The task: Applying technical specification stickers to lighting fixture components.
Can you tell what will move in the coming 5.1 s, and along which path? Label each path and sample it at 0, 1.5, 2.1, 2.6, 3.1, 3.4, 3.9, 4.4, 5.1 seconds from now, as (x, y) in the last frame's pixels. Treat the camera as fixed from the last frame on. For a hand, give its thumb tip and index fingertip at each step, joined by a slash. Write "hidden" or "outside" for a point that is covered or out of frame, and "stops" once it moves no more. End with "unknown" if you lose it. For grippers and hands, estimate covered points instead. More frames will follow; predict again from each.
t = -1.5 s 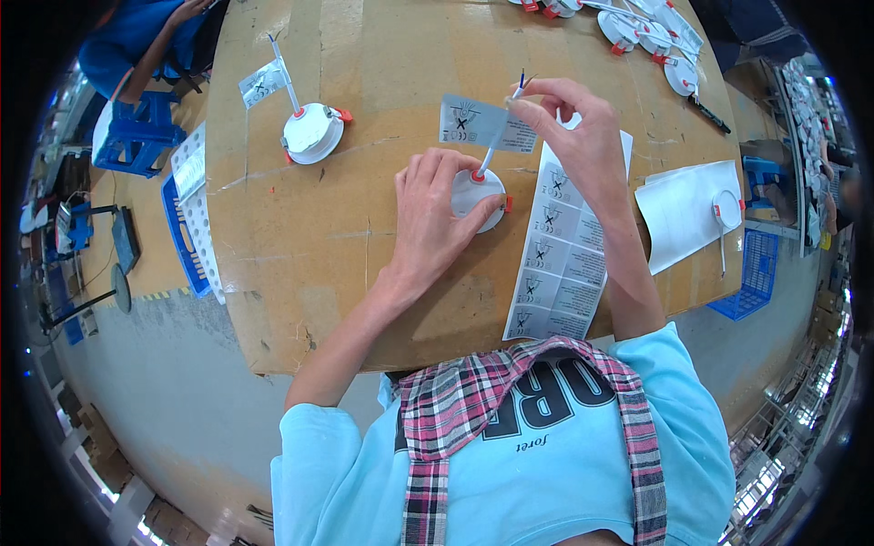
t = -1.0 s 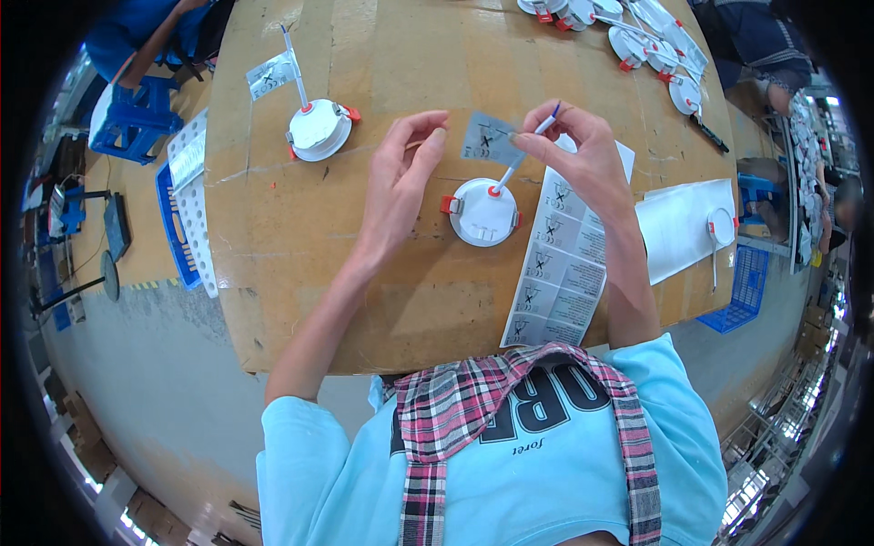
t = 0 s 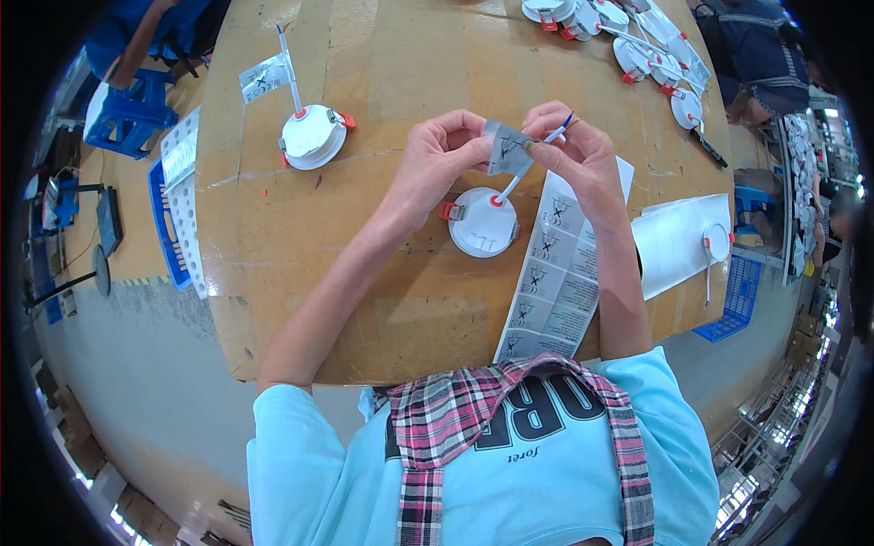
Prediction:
white round downlight with cable and red clips: (482, 222) (485, 229) (488, 230) (494, 233) (495, 239) (487, 235) (494, 239) stops
silver specification sticker: (508, 150) (512, 155) (500, 161) (481, 158) (482, 173) (475, 244) (493, 181) (488, 158) (483, 155)
left hand: (491, 143)/(497, 140) (512, 192)/(505, 182) (502, 194)/(495, 181) (477, 187)/(471, 160) (492, 126)/(480, 131) (481, 101)/(475, 109) (475, 164)/(463, 160) (464, 144)/(457, 148) (458, 139)/(453, 145)
right hand: (529, 150)/(527, 139) (524, 152)/(526, 146) (525, 144)/(510, 155) (512, 143)/(500, 145) (513, 171)/(514, 165) (514, 239)/(522, 231) (525, 178)/(523, 169) (518, 155)/(524, 122) (510, 151)/(520, 120)

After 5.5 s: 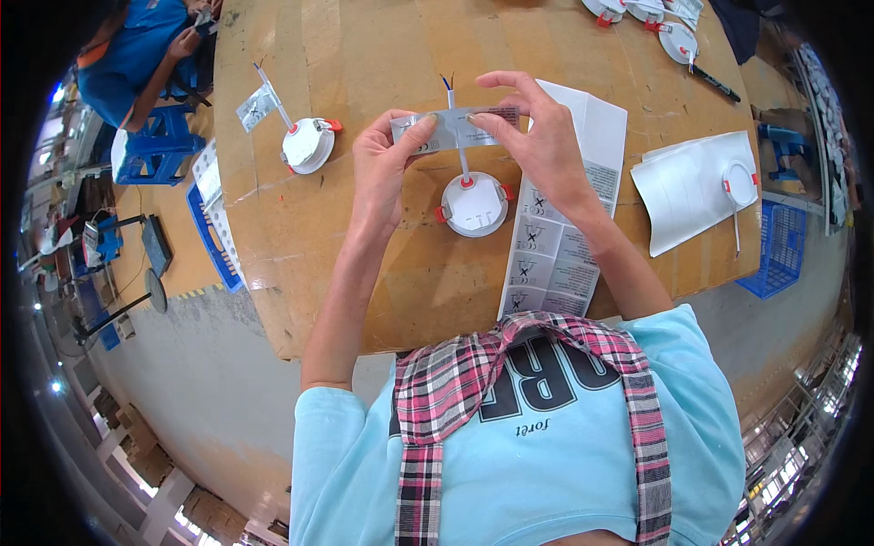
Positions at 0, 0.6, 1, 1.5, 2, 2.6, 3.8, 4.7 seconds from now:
silver specification sticker: (455, 128) (457, 131) (465, 136) (473, 140) (475, 132) (476, 127) (462, 126) (458, 137)
left hand: (427, 121)/(427, 122) (427, 122)/(430, 124) (443, 125)/(445, 128) (457, 125)/(461, 127) (462, 179)/(440, 153) (493, 186)/(486, 170) (443, 139)/(455, 142) (450, 115)/(457, 116)
right hand: (477, 118)/(485, 87) (483, 118)/(491, 86) (499, 102)/(500, 98) (479, 131)/(495, 130) (489, 126)/(498, 128) (495, 121)/(497, 109) (489, 135)/(495, 131) (485, 136)/(482, 122)

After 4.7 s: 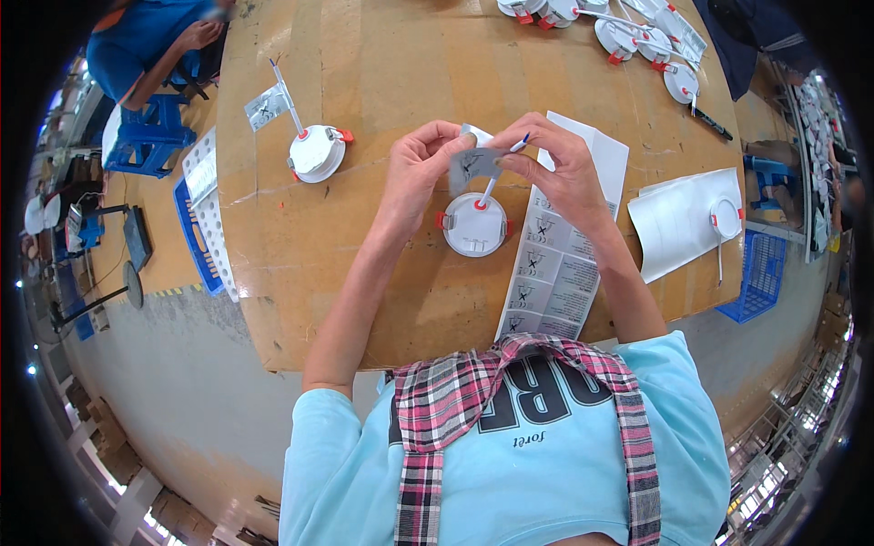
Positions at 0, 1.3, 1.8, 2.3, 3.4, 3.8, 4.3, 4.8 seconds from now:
silver specification sticker: (474, 162) (461, 149) (458, 149) (453, 172) (476, 179) (476, 161) (473, 147) (471, 144)
left hand: (466, 139)/(471, 140) (452, 144)/(462, 130) (451, 146)/(464, 127) (392, 114)/(437, 95) (427, 116)/(443, 107) (457, 155)/(452, 157) (452, 146)/(451, 142) (450, 140)/(450, 143)
right hand: (500, 164)/(498, 150) (522, 138)/(519, 117) (513, 153)/(480, 128) (496, 165)/(489, 144) (500, 188)/(504, 176) (498, 155)/(493, 127) (495, 136)/(484, 125) (493, 133)/(485, 126)

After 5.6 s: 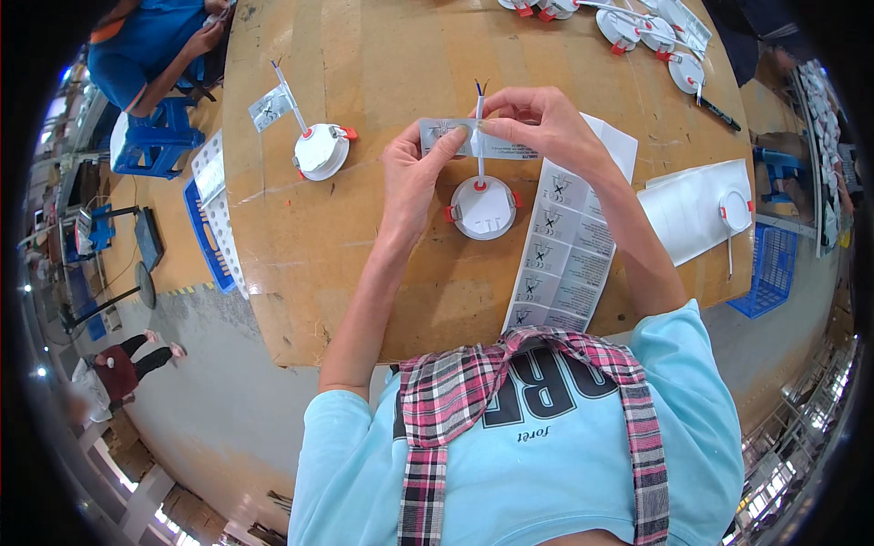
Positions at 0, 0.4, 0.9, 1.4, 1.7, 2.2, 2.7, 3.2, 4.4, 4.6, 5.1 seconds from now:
left hand: (458, 133)/(461, 127) (463, 133)/(465, 130) (464, 131)/(467, 133) (465, 131)/(469, 133) (467, 133)/(470, 133) (460, 126)/(471, 127) (490, 160)/(434, 104) (488, 163)/(433, 100) (453, 129)/(467, 131) (455, 133)/(468, 137) (460, 117)/(475, 106)
right hand: (488, 126)/(483, 119) (491, 127)/(490, 126) (495, 126)/(494, 127) (494, 128)/(492, 127) (495, 129)/(496, 123) (491, 130)/(495, 131) (488, 131)/(496, 134) (492, 125)/(498, 137) (510, 101)/(516, 87) (495, 113)/(501, 107) (497, 134)/(503, 132)

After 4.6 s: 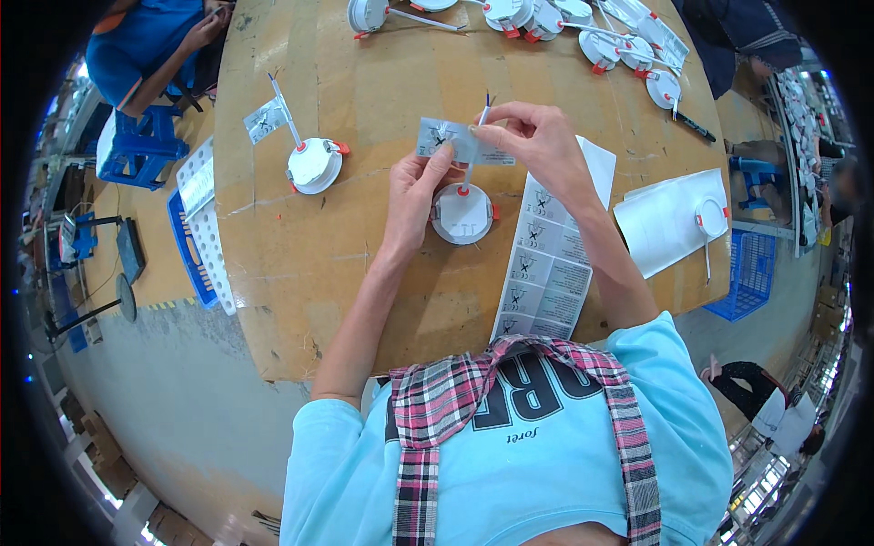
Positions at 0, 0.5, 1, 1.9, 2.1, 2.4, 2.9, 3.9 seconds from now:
silver specification sticker: (464, 142) (460, 156) (463, 146) (461, 139) (459, 139) (458, 139) (457, 139) (445, 168)
left hand: (445, 150)/(456, 154) (450, 135)/(463, 124) (462, 140)/(466, 132) (452, 135)/(458, 127) (451, 137)/(456, 125) (452, 136)/(457, 125) (454, 137)/(455, 128) (458, 124)/(451, 113)
right hand: (484, 131)/(489, 125) (486, 151)/(491, 149) (494, 149)/(496, 144) (497, 115)/(500, 96) (507, 120)/(508, 88) (508, 115)/(513, 81) (498, 111)/(506, 81) (488, 157)/(484, 138)

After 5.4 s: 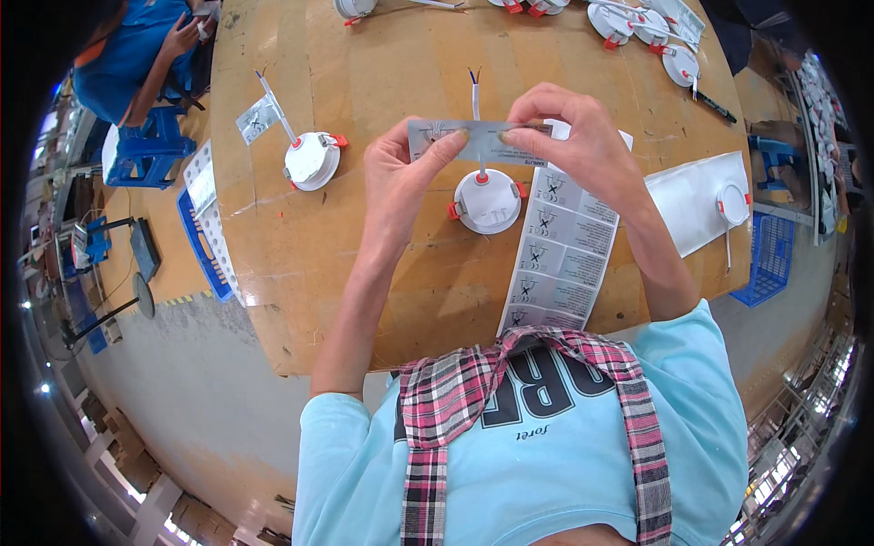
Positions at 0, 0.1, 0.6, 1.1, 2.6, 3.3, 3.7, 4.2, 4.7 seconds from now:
silver specification sticker: (478, 142) (477, 133) (477, 125) (474, 124) (479, 123) (481, 123) (483, 122) (496, 119) (481, 110)
left hand: (462, 138)/(456, 136) (458, 128)/(454, 128) (455, 124)/(453, 123) (449, 120)/(455, 118) (458, 115)/(467, 110) (414, 114)/(416, 103) (491, 176)/(487, 164) (488, 167)/(484, 156) (483, 164)/(480, 155)
right hand: (514, 134)/(514, 125) (510, 129)/(507, 122) (509, 118)/(502, 106) (504, 115)/(497, 106) (481, 111)/(497, 114) (490, 116)/(498, 123) (500, 117)/(506, 118) (505, 119)/(512, 112) (547, 96)/(545, 92)

